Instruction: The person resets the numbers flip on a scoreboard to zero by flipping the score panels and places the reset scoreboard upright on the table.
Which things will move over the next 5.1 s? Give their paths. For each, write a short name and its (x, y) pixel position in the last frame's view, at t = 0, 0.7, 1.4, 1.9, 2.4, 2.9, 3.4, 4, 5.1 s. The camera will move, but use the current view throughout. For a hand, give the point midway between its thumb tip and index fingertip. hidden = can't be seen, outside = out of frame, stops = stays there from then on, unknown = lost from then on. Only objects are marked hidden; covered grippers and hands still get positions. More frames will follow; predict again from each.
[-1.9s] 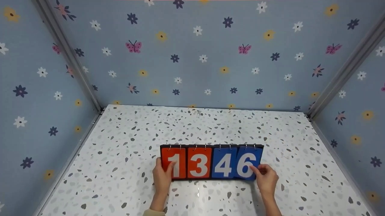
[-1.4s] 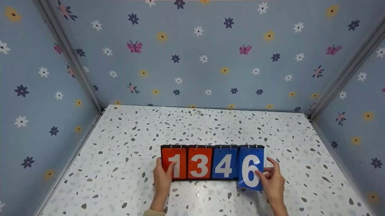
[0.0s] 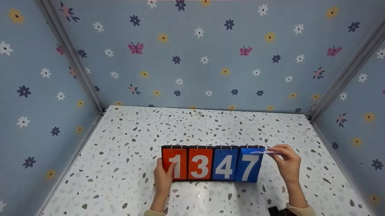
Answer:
blue number 6 card: (259, 151) (257, 131) (251, 128) hidden hidden hidden hidden hidden hidden
blue number 7 card: (248, 167) (248, 167) (248, 167) (248, 167) (248, 167) (248, 167) (249, 165) (248, 165) (257, 170)
right hand: (265, 148) (260, 130) (256, 125) (257, 129) (260, 143) (255, 156) (252, 161) (252, 164) (265, 166)

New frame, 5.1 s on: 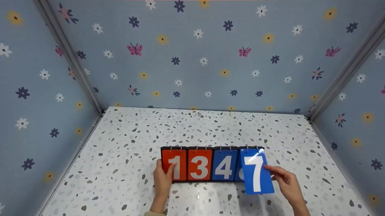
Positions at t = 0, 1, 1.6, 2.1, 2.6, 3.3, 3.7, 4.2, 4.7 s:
blue number 7 card: (257, 171) hidden (253, 128) (249, 129) (247, 135) hidden hidden hidden hidden

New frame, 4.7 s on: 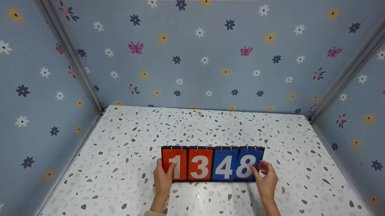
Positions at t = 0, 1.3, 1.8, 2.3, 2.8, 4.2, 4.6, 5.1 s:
blue number 8 card: (247, 165) (256, 172) (260, 166) (262, 154) (259, 134) hidden hidden hidden
right hand: (251, 160) (262, 162) (266, 158) (267, 149) (262, 136) (257, 134) (262, 146) (255, 157)

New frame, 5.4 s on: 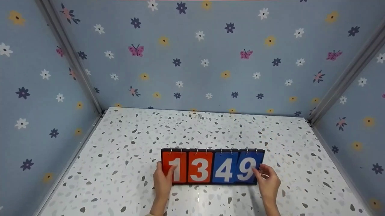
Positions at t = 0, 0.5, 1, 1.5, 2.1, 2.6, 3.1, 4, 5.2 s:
blue number 9 card: (248, 167) (249, 169) (253, 175) (262, 167) (263, 139) (255, 131) (249, 135) hidden hidden
right hand: (252, 163) (252, 165) (257, 166) (264, 159) (262, 139) (256, 130) (253, 130) (253, 153) (228, 166)

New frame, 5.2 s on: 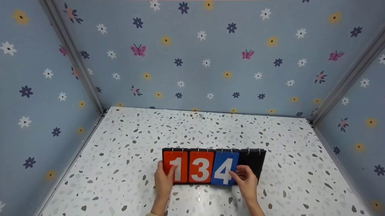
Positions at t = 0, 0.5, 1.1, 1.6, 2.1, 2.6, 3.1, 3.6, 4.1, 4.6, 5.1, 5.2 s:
blue number 4 card: (224, 168) (225, 171) (229, 175) (233, 170) (234, 154) (231, 133) (228, 131) hidden hidden hidden hidden hidden
right hand: (229, 166) (229, 168) (232, 167) (239, 161) (240, 149) (236, 135) (233, 132) (237, 134) (238, 150) (232, 162) (229, 163) (229, 163)

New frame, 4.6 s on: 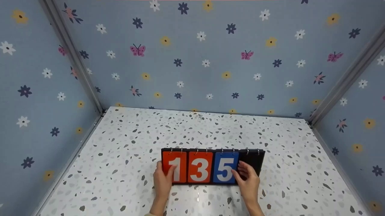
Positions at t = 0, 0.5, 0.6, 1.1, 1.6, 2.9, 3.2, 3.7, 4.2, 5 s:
blue number 5 card: (225, 168) (223, 167) (223, 169) (225, 172) (230, 175) (231, 134) (228, 131) (227, 134) hidden hidden
right hand: (231, 163) (228, 164) (228, 164) (231, 164) (235, 163) (234, 137) (231, 133) (233, 132) (237, 139) (233, 158)

